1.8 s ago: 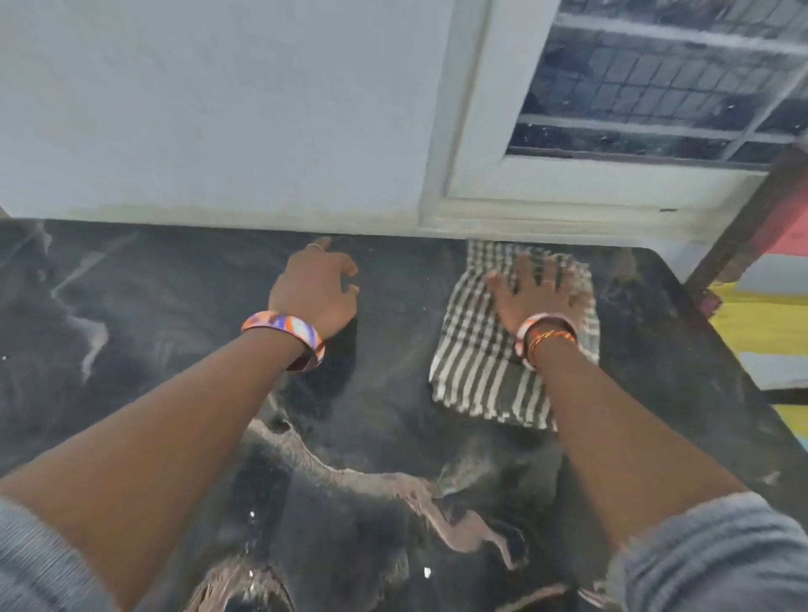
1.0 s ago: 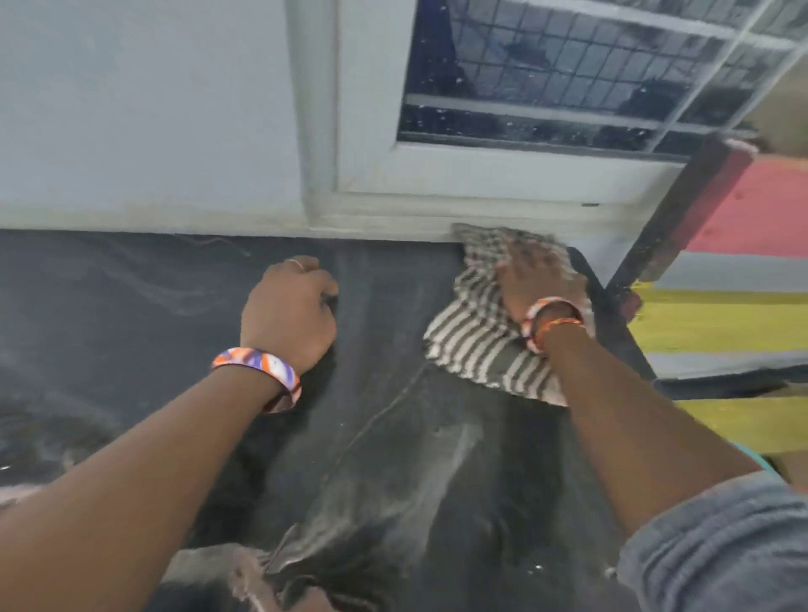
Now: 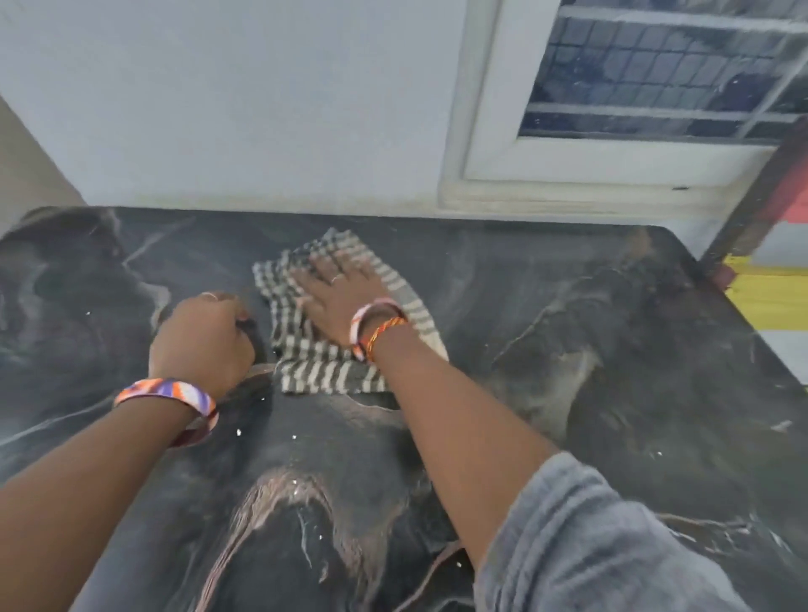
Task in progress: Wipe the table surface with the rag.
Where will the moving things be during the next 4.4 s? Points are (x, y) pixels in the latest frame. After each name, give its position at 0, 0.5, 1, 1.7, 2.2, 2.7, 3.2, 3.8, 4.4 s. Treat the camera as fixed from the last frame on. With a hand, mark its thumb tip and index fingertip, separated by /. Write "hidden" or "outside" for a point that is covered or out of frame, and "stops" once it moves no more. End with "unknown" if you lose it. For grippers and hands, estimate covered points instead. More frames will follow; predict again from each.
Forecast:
black and white checkered rag: (341, 318) (772, 519) (549, 494) outside outside outside outside outside (381, 448)
left hand: (229, 334)/(246, 317) (464, 364)/(480, 351) (304, 387)/(328, 372) outside outside outside outside/(67, 561) outside/(28, 452) (112, 332)/(154, 324)
right hand: (305, 295)/(298, 263) (764, 458)/(794, 428) (539, 441)/(547, 386) outside outside outside outside outside/(21, 593) (358, 381)/(408, 344)

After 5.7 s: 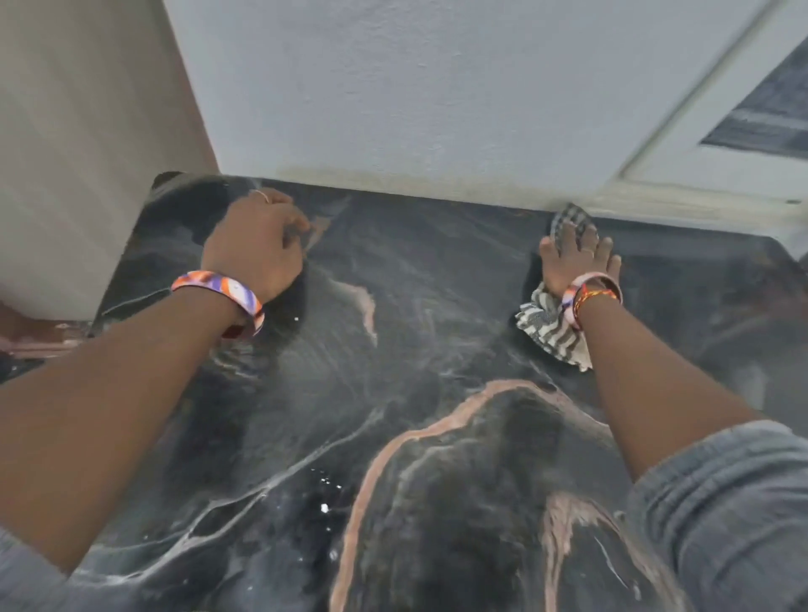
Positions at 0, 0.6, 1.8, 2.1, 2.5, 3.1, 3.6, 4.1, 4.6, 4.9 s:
black and white checkered rag: (564, 293) (283, 261) (221, 225) (244, 212) (213, 170) (234, 251) (253, 393) outside outside outside
left hand: (285, 234)/(300, 222) (122, 208)/(140, 176) (140, 174)/(173, 174) (177, 191)/(163, 151) (113, 179)/(108, 161) (235, 274)/(222, 232) (245, 432)/(246, 363) outside outside unknown
right hand: (546, 239)/(570, 223) (217, 216)/(233, 171) (224, 237)/(245, 203) (302, 192)/(294, 188) (294, 198)/(265, 172) (262, 268)/(265, 230) (276, 432)/(287, 363) outside outside outside

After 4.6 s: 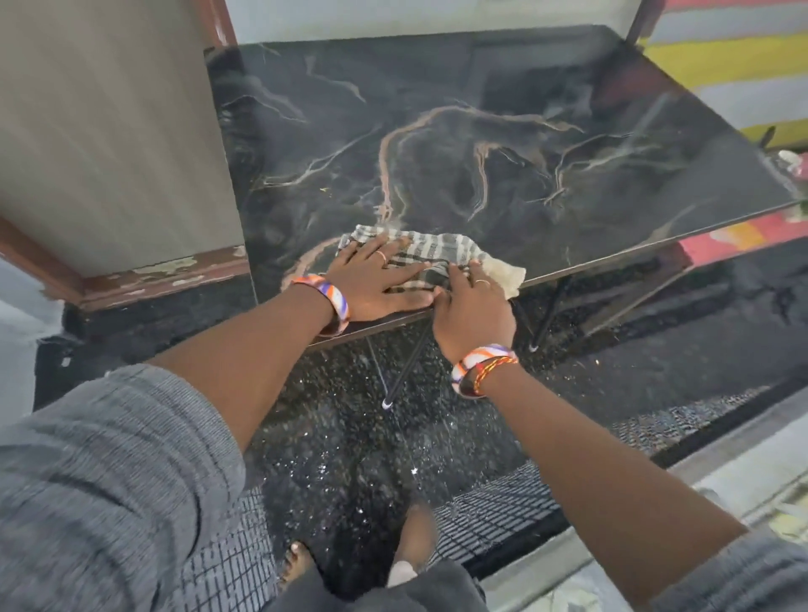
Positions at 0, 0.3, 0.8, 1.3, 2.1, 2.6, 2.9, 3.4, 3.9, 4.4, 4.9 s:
black and white checkered rag: (429, 262) (313, 293) (206, 336) (237, 328) (313, 151) (318, 147) (311, 132) (318, 69) (319, 96) (327, 185) (334, 293)
left hand: (433, 299)/(426, 260) (302, 357)/(323, 295) (190, 320)/(213, 285) (176, 321)/(187, 313) (236, 86)/(229, 95) (305, 115)/(290, 116) (279, 131)/(289, 121) (273, 62)/(280, 55) (298, 105)/(299, 84) (297, 200)/(308, 175) (277, 304)/(297, 275)
right hand: (442, 288)/(453, 258) (322, 330)/(339, 292) (169, 360)/(211, 303) (277, 297)/(294, 274) (381, 86)/(380, 91) (334, 144)/(329, 125) (361, 126)/(335, 119) (363, 60)/(327, 36) (389, 100)/(334, 81) (412, 195)/(349, 167) (408, 313)/(349, 263)

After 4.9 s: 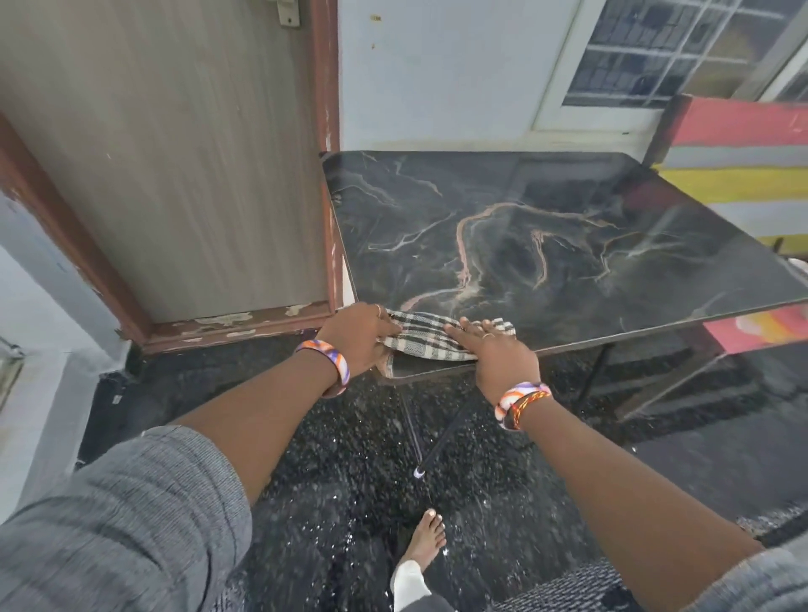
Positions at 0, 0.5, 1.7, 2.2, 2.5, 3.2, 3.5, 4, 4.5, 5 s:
black and white checkered rag: (432, 336) (450, 397) (366, 395) (373, 335) (496, 343) outside (786, 245) (669, 242) (633, 260) (545, 198)
left hand: (387, 339)/(402, 319) (413, 366)/(430, 366) (332, 344)/(366, 347) (377, 287)/(357, 304) (474, 334)/(452, 315) (790, 271)/(764, 266) (754, 191)/(740, 187) (710, 209)/(704, 217) (565, 192)/(563, 197) (516, 165)/(514, 162)
right hand: (493, 357)/(445, 313) (496, 429)/(468, 398) (380, 422)/(368, 402) (416, 329)/(404, 310) (552, 323)/(565, 343) outside outside (761, 221)/(751, 218) (607, 225)/(630, 218) (528, 178)/(516, 167)

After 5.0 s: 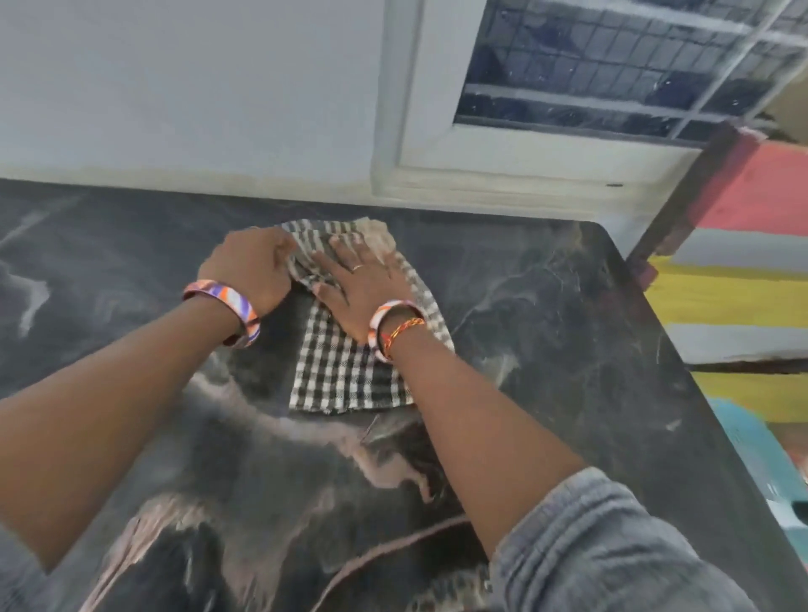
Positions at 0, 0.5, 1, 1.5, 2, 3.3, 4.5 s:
black and white checkered rag: (364, 321) (575, 267) (632, 375) (430, 394) (504, 588) outside (361, 609)
left hand: (274, 259)/(296, 241) (459, 234)/(469, 229) (420, 271)/(431, 263) (195, 351)/(222, 330) (319, 466)/(347, 428) outside (54, 485)/(105, 464)
right hand: (321, 282)/(318, 246) (579, 234)/(592, 218) (664, 330)/(685, 337) (395, 361)/(406, 316) (471, 555)/(467, 481) outside (318, 525)/(382, 475)

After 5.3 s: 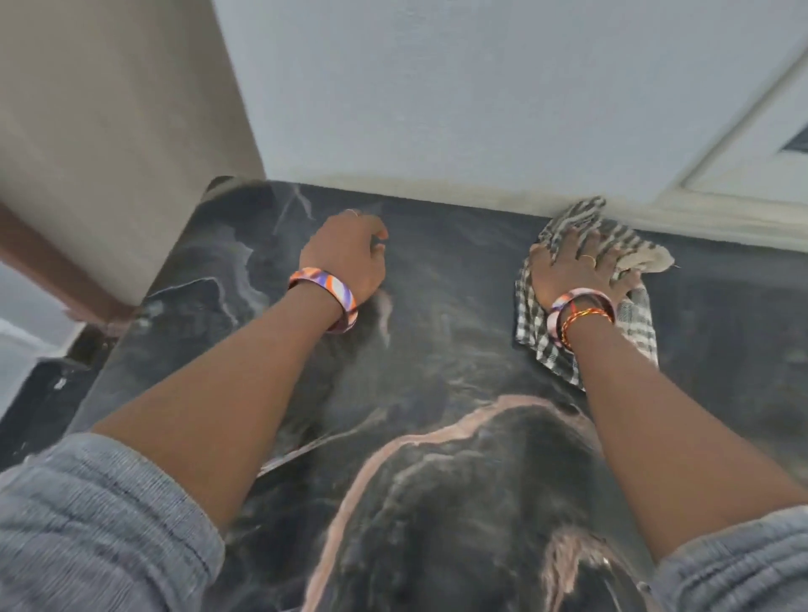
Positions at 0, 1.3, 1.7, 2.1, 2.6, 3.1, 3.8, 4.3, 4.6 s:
black and white checkered rag: (587, 293) (120, 495) outside outside outside outside outside outside outside
left hand: (373, 237)/(381, 227) (22, 392)/(41, 361) outside outside outside outside outside outside outside
right hand: (542, 248)/(574, 229) outside/(49, 467) outside outside outside outside outside outside outside

